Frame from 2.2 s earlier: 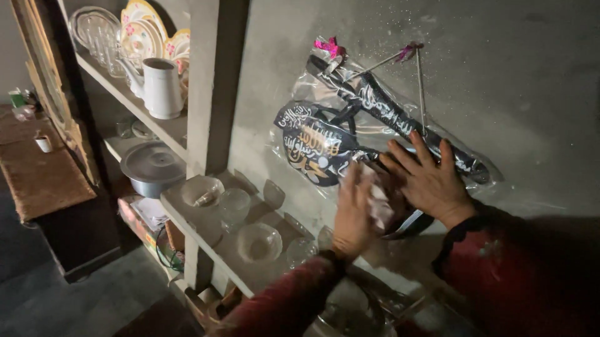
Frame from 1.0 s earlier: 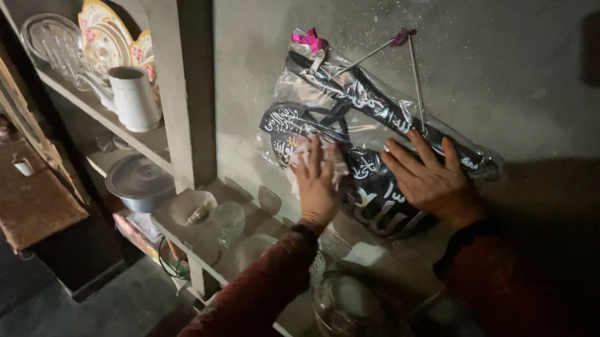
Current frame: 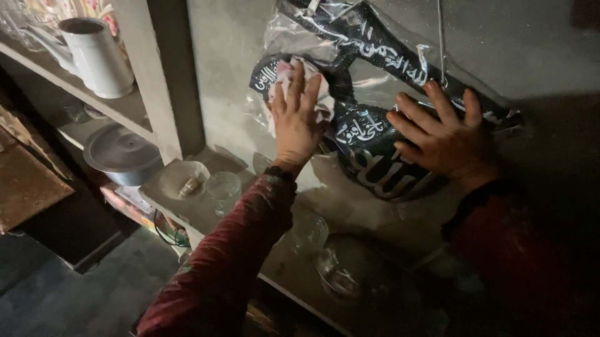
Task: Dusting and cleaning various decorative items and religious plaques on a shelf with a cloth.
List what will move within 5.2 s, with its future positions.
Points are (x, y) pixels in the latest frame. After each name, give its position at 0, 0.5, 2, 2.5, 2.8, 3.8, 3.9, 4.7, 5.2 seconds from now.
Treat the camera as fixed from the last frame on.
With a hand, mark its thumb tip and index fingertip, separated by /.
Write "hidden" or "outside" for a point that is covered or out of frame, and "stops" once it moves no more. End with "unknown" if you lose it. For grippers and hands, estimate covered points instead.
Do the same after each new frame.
pale pink cloth: (300, 95) (297, 118) (386, 174) (371, 140) (348, 121) (292, 98) (290, 96) (289, 83) (269, 100)
left hand: (324, 117)/(317, 75) (316, 126)/(299, 95) (395, 200)/(415, 180) (401, 166)/(406, 132) (385, 150)/(389, 108) (319, 118)/(302, 76) (309, 114)/(287, 73) (312, 100)/(303, 58) (278, 107)/(251, 83)
right hand: (396, 142)/(393, 112) (398, 140)/(393, 112) (414, 126)/(397, 104) (416, 124)/(401, 103) (420, 123)/(402, 104) (409, 137)/(402, 114) (406, 142)/(403, 116) stops

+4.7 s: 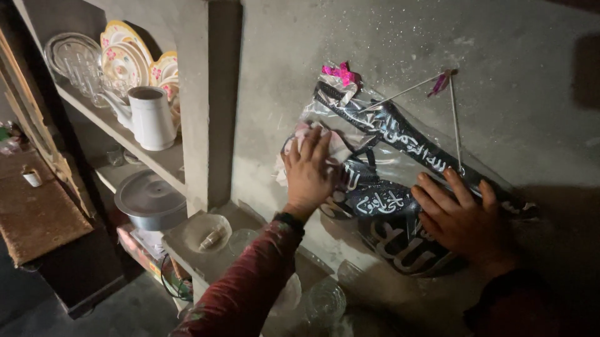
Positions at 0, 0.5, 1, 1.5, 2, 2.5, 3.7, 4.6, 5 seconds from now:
pale pink cloth: (313, 153) (293, 164) (321, 207) (358, 188) (386, 160) (369, 144) (347, 245) (435, 233) (505, 187)
left hand: (333, 167)/(327, 133) (300, 171)/(278, 148) (348, 217)/(326, 182) (388, 217)/(391, 177) (399, 185)/(430, 156) (394, 173)/(400, 126) (355, 261)/(358, 244) (387, 193)/(389, 138) (392, 184)/(394, 130)
right hand: (419, 215)/(416, 190) (417, 212)/(413, 188) (417, 213)/(416, 188) (419, 213)/(416, 188) (415, 214)/(416, 195) (417, 210)/(415, 188) (426, 211)/(418, 188) (446, 255)/(475, 225) (501, 206)/(535, 173)

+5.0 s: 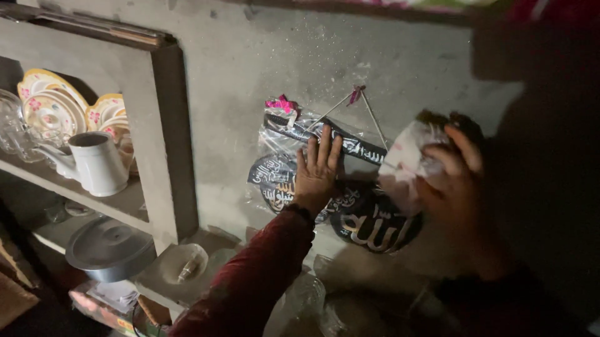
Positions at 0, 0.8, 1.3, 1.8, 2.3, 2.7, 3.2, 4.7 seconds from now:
pale pink cloth: (414, 164) (401, 144) (416, 168) (415, 166) (396, 173) (380, 207) (385, 226) (382, 234)
left hand: (344, 177)/(336, 134) (339, 172)/(332, 131) (331, 168)/(329, 125) (335, 172)/(329, 128) (333, 162)/(330, 129) (331, 164)/(327, 129) stops
right hand: (415, 178)/(428, 150) (371, 167)/(365, 137) (383, 184)/(382, 172) (387, 185)/(377, 166) (360, 195)/(355, 177) (347, 217)/(343, 209) (368, 248)/(354, 235) (363, 255)/(351, 243)

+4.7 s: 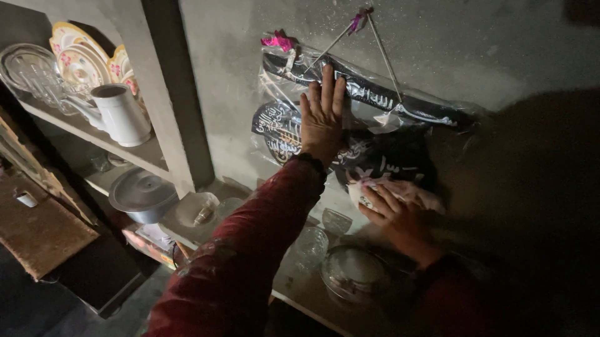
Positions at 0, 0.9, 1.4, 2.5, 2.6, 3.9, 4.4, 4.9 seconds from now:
pale pink cloth: (396, 196) (381, 174) (385, 198) (372, 257) (383, 265) (375, 199) (369, 190) (330, 176)
left hand: (342, 123)/(339, 74) (334, 114)/(339, 73) (334, 117)/(338, 75) (373, 166)/(343, 105) (381, 228)/(359, 174) (427, 194)/(404, 171) (417, 190)/(393, 168) (373, 166)/(342, 149)
right hand: (374, 216)/(361, 204) (351, 183)/(338, 164) (362, 217)/(353, 205) (398, 265)/(395, 231) (399, 258)/(395, 227) (422, 163)/(396, 145) (414, 161)/(400, 142) (414, 162)/(402, 144)

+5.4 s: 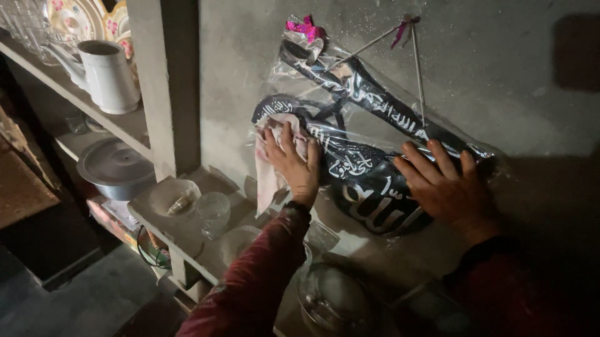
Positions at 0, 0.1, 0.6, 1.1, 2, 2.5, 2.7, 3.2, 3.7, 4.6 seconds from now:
pale pink cloth: (279, 154) (280, 155) (346, 200) (359, 211) (286, 147) (288, 170) (308, 186) (364, 225) (366, 225) (357, 190)
left hand: (314, 142)/(287, 124) (313, 142)/(289, 125) (391, 208)/(381, 185) (406, 224)/(402, 203) (327, 137)/(302, 114) (318, 153)/(290, 138) (342, 175)/(315, 158) (400, 236)/(404, 218) (396, 249)/(405, 236) (406, 204)/(409, 177)
right hand: (407, 180)/(401, 157) (406, 180)/(399, 158) (408, 179)/(401, 157) (409, 178)/(403, 157) (411, 180)/(404, 158) (411, 181)/(403, 159) (412, 179)/(403, 157) (416, 180)/(407, 157) (421, 181)/(410, 156) (424, 179)/(413, 157)

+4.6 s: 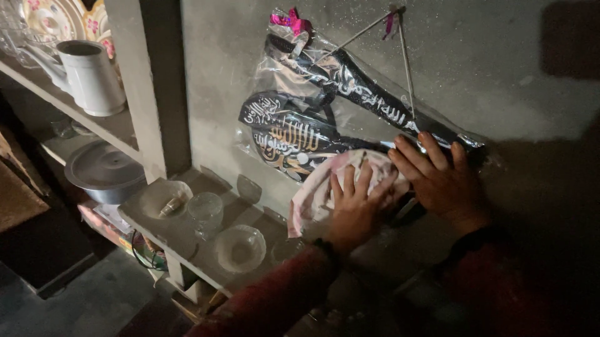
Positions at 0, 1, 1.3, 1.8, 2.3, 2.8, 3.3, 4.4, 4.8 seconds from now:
pale pink cloth: (342, 185) (343, 219) (344, 232) (334, 201) (319, 190) (297, 198) (291, 197) (286, 200) (265, 158)
left hand: (391, 198)/(392, 171) (380, 231)/(378, 218) (374, 257)/(381, 240) (364, 207)/(347, 181) (340, 185)/(312, 167) (311, 181)/(283, 176) (298, 179)/(279, 175) (290, 191)/(286, 188) (264, 152)/(225, 140)

